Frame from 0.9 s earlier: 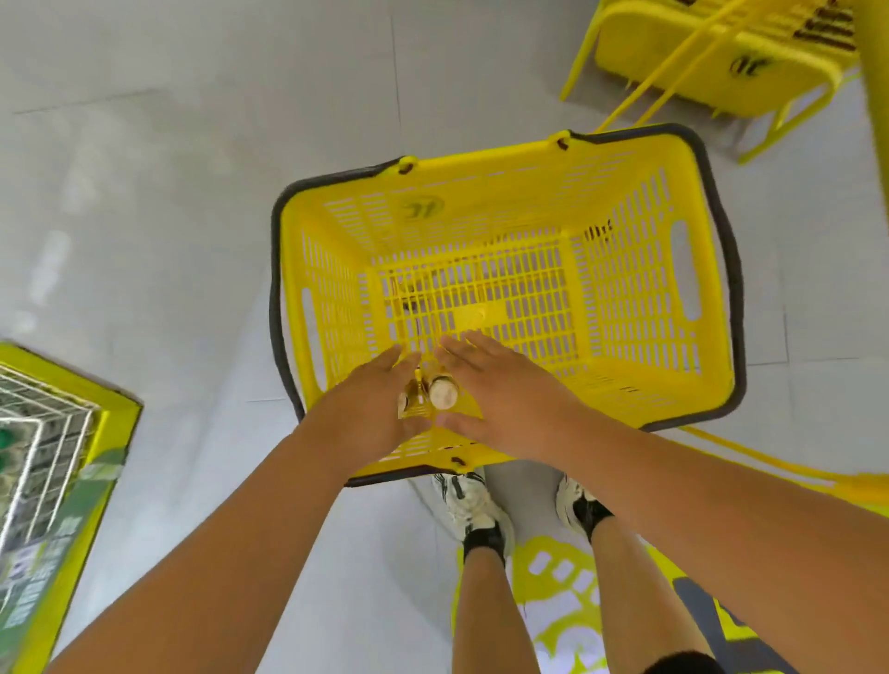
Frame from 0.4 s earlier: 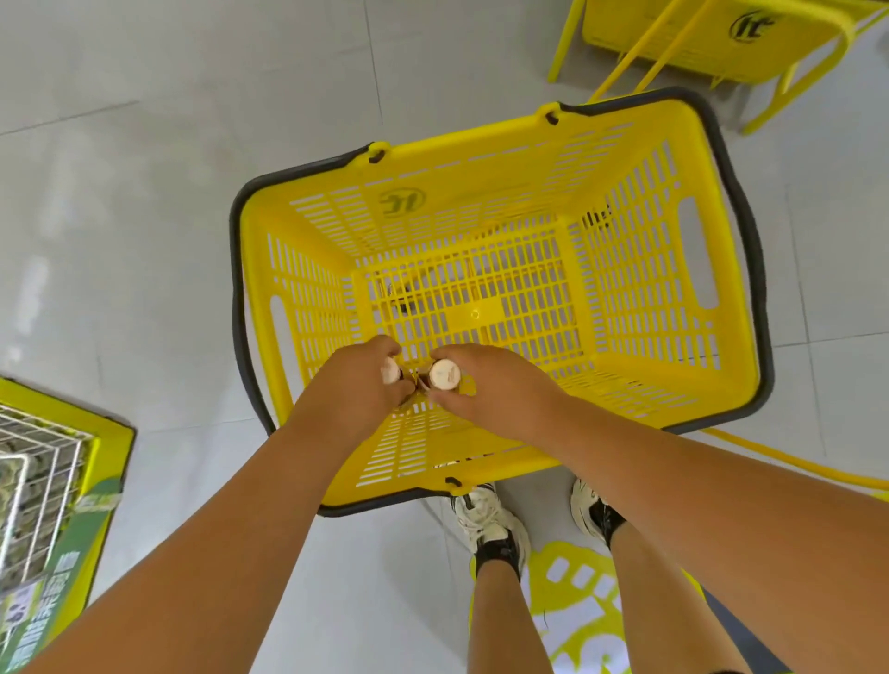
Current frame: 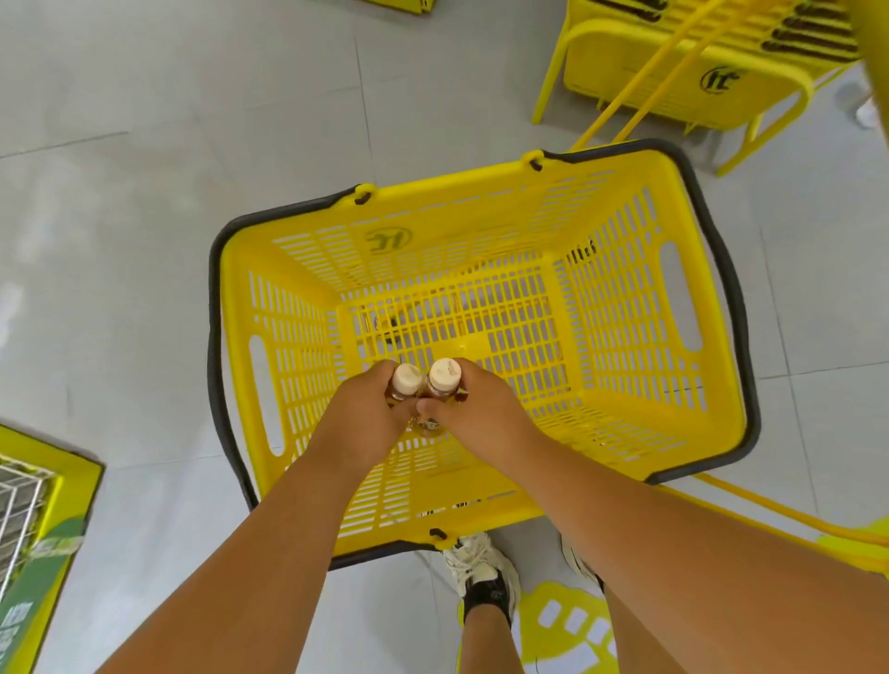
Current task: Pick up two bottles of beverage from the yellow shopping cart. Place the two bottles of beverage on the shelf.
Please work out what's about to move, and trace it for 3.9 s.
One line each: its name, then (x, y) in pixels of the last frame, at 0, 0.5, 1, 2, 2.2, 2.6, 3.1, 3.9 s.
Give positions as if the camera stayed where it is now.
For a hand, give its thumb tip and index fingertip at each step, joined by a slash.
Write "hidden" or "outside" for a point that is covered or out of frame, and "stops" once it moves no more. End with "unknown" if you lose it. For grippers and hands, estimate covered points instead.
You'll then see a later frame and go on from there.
Nescafe coffee bottle with cream cap: (407, 391) (362, 424) hidden hidden hidden hidden hidden hidden
Nescafe coffee bottle with cream cap: (440, 389) (465, 397) hidden hidden hidden hidden hidden hidden
left hand: (417, 394)/(406, 377) (371, 376)/(362, 358) unknown
right hand: (419, 400)/(429, 369) (446, 400)/(460, 375) unknown

